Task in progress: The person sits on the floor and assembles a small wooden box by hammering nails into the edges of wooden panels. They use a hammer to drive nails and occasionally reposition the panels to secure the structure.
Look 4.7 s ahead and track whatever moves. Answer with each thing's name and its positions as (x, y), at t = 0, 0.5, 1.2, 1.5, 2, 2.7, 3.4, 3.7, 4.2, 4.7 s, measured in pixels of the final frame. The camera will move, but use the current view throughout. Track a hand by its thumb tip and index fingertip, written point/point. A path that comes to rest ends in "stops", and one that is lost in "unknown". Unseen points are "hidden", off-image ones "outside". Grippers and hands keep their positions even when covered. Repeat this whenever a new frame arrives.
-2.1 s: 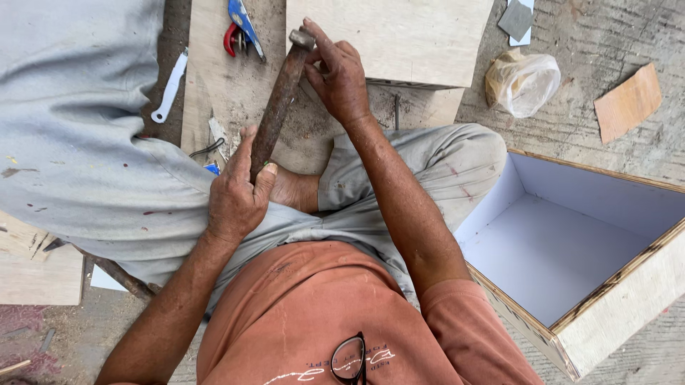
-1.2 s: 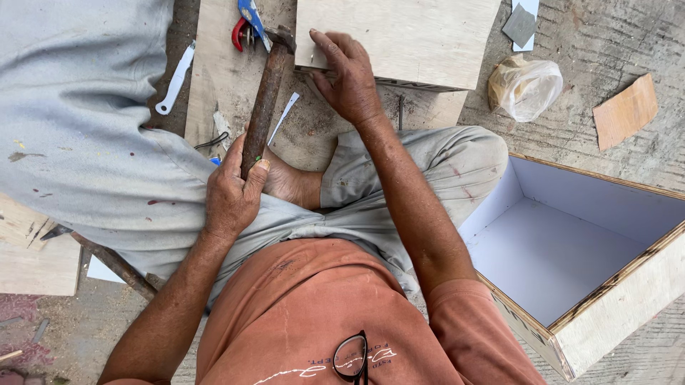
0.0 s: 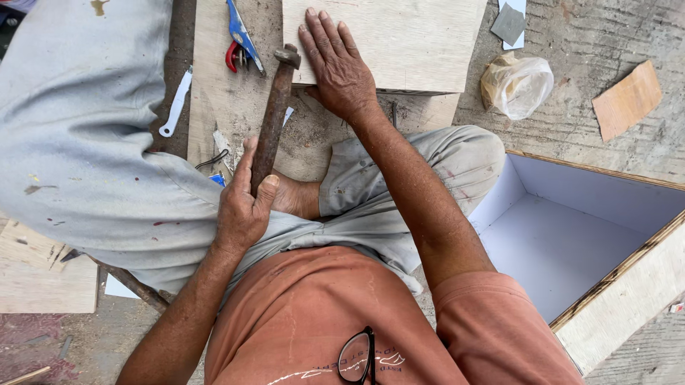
wooden-handled hammer: (274, 113) (247, 109) (266, 123) (153, 212) (237, 196) (203, 212) (257, 131) (283, 153) (291, 159) (290, 156)
left hand: (275, 179)/(252, 144) (252, 193)/(242, 158) (268, 169)/(258, 151) (245, 214)/(238, 201) (261, 189)/(256, 178) (261, 176)/(241, 152) (254, 186)/(249, 177) (274, 194)/(259, 183) stops
right hand: (302, 95)/(302, 26) (301, 96)/(302, 30) (301, 95)/(300, 32) (317, 64)/(296, 17) (302, 87)/(300, 28) (299, 94)/(299, 29) (305, 97)/(310, 39) (358, 115)/(359, 109) (348, 115)/(350, 113) (349, 107)/(345, 98)

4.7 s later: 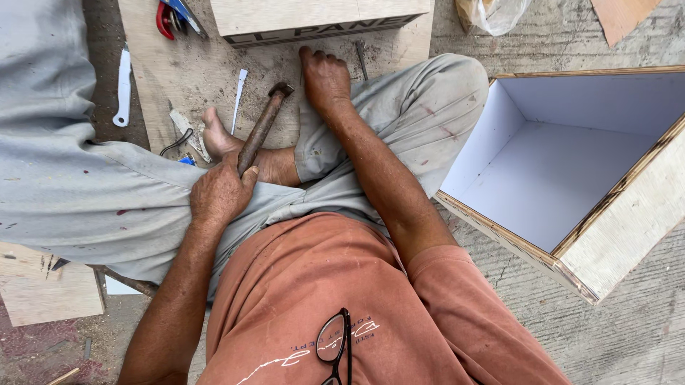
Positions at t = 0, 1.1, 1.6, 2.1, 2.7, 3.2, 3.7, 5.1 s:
wooden-handled hammer: (262, 126) (266, 128) (263, 129) (278, 70) (278, 69) (248, 83) stops
left hand: (255, 171)/(236, 161) (260, 172)/(241, 159) (259, 172)/(243, 163) (277, 141)/(264, 116) (276, 136)/(261, 110) (254, 142)/(239, 123) stops
right hand: (315, 60)/(309, 51) (307, 12)/(309, 2) (303, 18)/(304, 5) (303, 21)/outside (302, 21)/outside (304, 31)/outside (313, 29)/outside (396, 19)/outside

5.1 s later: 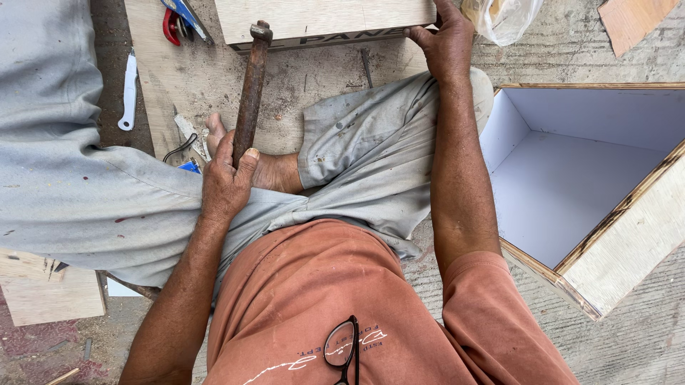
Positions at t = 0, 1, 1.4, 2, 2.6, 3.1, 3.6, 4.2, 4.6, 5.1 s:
wooden-handled hammer: (250, 93) (273, 82) (254, 82) (258, 93) (220, 64) (168, 141) (256, 91) (258, 129) (261, 121) (265, 119)
plywood box with printed side: (326, 18) (314, 9) (317, 9) outside outside outside outside outside stops
left hand: (255, 151)/(240, 131) (267, 151)/(252, 127) (254, 167)/(245, 134) (257, 157)/(248, 129) (234, 153)/(236, 142) (241, 177)/(238, 155) (250, 143)/(237, 119) (262, 172)/(256, 173) (266, 165)/(257, 166) (269, 163)/(256, 157)
right hand: (401, 27)/outside outside outside outside outside outside outside (349, 63)/(350, 62) (302, 70)/(299, 65) (300, 91)/(300, 76)

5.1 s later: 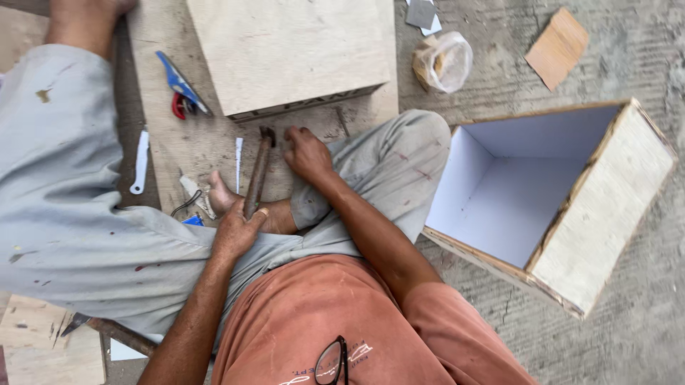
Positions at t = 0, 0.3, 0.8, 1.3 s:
right hand: (287, 146)/(287, 134) (299, 171)/(296, 169) (344, 180)/(341, 180) (331, 191)/(333, 189)

